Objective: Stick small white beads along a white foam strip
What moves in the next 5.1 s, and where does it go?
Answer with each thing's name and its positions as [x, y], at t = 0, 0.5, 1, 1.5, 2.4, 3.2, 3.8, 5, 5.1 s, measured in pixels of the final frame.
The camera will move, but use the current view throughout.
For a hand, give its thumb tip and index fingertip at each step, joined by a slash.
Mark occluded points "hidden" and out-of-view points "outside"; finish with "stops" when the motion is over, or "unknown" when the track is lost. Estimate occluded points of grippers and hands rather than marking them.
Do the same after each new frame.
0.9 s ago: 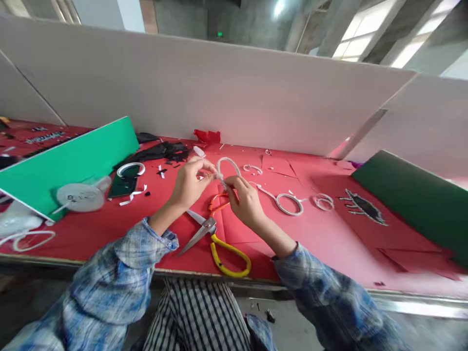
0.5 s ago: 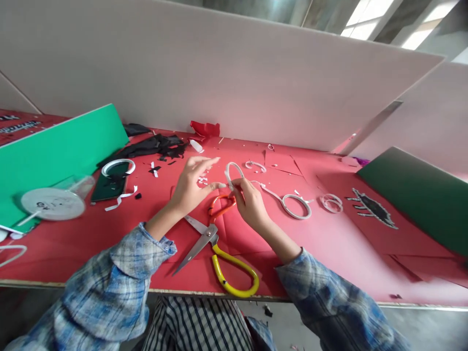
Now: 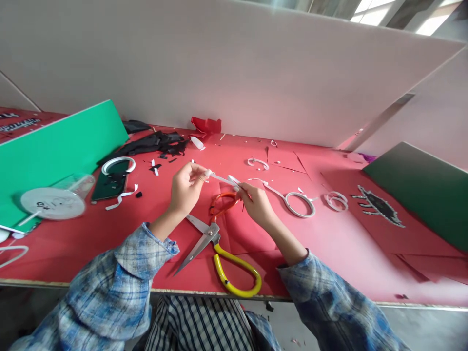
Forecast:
thin white tape roll: [238, 184] [247, 178] [250, 177] [280, 169] [261, 191] stops
white tape strip: [222, 179] [218, 182] [231, 190] [239, 218] [195, 218] [191, 219] [188, 216] [186, 212] [186, 212]
left hand: [210, 171]/[205, 173] [203, 174]/[193, 160] [215, 197]/[212, 208] [244, 245]/[232, 270] [190, 205]/[178, 200] [187, 207]/[174, 203] [187, 204]/[172, 201] [180, 200]/[174, 200] [180, 199]/[174, 200]
right hand: [240, 188]/[235, 195] [252, 186]/[242, 187] [254, 180]/[246, 183] [279, 178]/[266, 174] [202, 219]/[191, 205] [203, 224]/[192, 214] [197, 222]/[190, 217] [192, 222]/[189, 218] [190, 223]/[188, 217]

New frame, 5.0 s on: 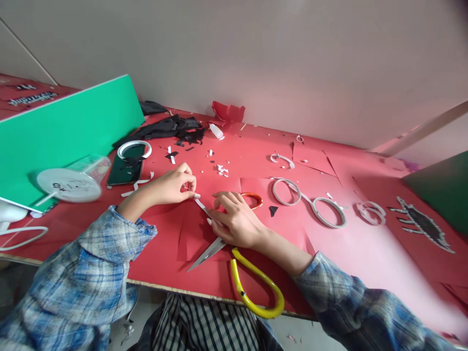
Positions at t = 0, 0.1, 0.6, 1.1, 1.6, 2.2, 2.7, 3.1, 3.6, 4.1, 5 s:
white tape strip: [203, 208] [204, 207] [203, 207] [204, 208] [206, 211] [207, 211] [207, 211] [208, 210] [206, 206] [208, 224] [200, 224]
left hand: [198, 194]/[191, 193] [198, 193]/[191, 193] [197, 193]/[192, 193] [197, 193]/[193, 193] [198, 195]/[190, 194] [198, 194]/[191, 194] [197, 194]/[190, 194] [197, 192]/[193, 193] [196, 210]/[189, 218] [196, 232]/[192, 242] [164, 236]/[164, 238]
right hand: [211, 221]/[207, 215] [209, 221]/[205, 213] [207, 224]/[200, 205] [210, 222]/[203, 213] [221, 217]/[211, 220] [223, 212]/[213, 223] [229, 217]/[218, 229] [223, 241]/[215, 224] [221, 241]/[218, 216] [221, 240]/[217, 215] [221, 245]/[218, 214]

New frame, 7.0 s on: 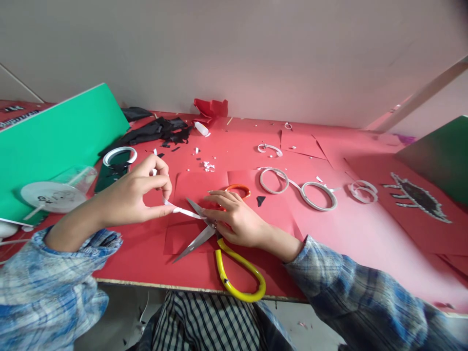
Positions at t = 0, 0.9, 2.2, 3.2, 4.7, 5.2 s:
white tape strip: [189, 213] [188, 208] [192, 207] [195, 209] [192, 202] [190, 202]
left hand: [172, 200]/[163, 200] [173, 194]/[165, 194] [176, 193]/[169, 197] [182, 195]/[168, 191] [190, 192]/[178, 192] [189, 193]/[177, 190]
right hand: [216, 221]/[199, 212] [214, 232]/[201, 220] [205, 213]/[200, 217] [200, 221]/[194, 199] [199, 228]/[188, 203] [201, 227]/[192, 205]

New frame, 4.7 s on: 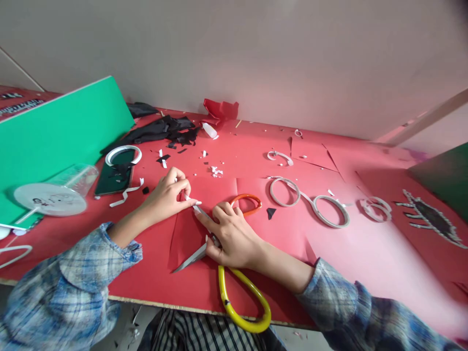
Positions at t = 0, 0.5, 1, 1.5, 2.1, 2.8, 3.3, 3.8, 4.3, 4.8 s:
white tape strip: [199, 211] [197, 210] [207, 223] [201, 253] [192, 268] [241, 208] [213, 186] [187, 180] [190, 195] [196, 194]
left hand: [196, 199]/[184, 198] [196, 200]/[183, 195] [201, 213]/[194, 217] [171, 287]/[195, 285] [150, 296]/[184, 292] [158, 196]/[146, 176] [220, 209]/[214, 216] [199, 190]/[210, 194] [206, 208]/[208, 199] [205, 212]/[205, 198]
right hand: [206, 240]/[195, 211] [208, 239]/[199, 214] [203, 256]/[204, 216] [202, 257]/[206, 218] [219, 261]/[200, 255] [254, 204]/[241, 212] [228, 203]/[219, 156] [246, 180]/[251, 146] [226, 215]/[215, 208] [211, 229]/[206, 222]

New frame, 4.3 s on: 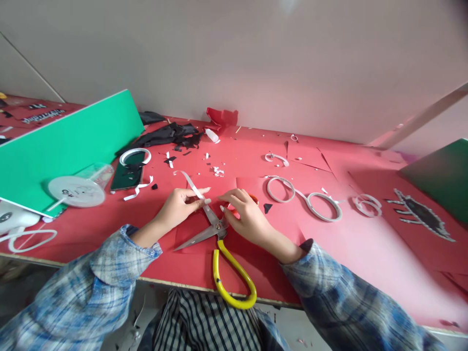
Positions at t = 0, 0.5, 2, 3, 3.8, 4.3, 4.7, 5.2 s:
white tape strip: [195, 189] [200, 189] [207, 205] [199, 182] [199, 190] [201, 187] [195, 188] [202, 198]
left hand: [209, 200]/[211, 194] [208, 206]/[208, 193] [201, 195]/[194, 198] [201, 194]/[196, 193] [208, 200]/[203, 208] [207, 199]/[205, 204] [203, 190]/[203, 191] [200, 189]/[204, 193]
right hand: [226, 206]/[217, 200] [213, 218]/[209, 213] [214, 219]/[210, 209] [214, 221]/[209, 206] [228, 214]/[216, 203] [219, 233]/[206, 220] [216, 229]/[206, 224] [212, 232]/[206, 229]

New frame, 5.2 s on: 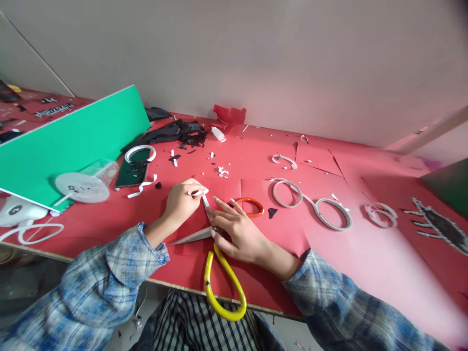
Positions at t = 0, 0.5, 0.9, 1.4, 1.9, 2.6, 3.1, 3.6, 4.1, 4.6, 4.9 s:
white tape strip: [205, 199] [204, 199] [203, 199] [206, 203] [203, 193] [204, 203] [206, 213] [201, 227] [193, 272] [198, 305] [126, 261]
left hand: [204, 190]/[208, 194] [200, 191]/[206, 194] [199, 191]/[205, 192] [200, 192]/[205, 192] [200, 189]/[204, 191] [204, 188]/[205, 190] [197, 202]/[203, 201] [190, 224]/[202, 216] [178, 272]/[200, 258] [183, 316]/[206, 302] [146, 274]/[137, 266]
right hand: [214, 235]/[208, 231] [216, 217]/[208, 219] [216, 221]/[206, 217] [211, 200]/[205, 205] [207, 199]/[203, 205] [209, 227]/[207, 225] [203, 244]/[210, 205] [203, 245]/[210, 206] [205, 243]/[211, 204] [205, 244]/[205, 215] [214, 251]/[227, 211]

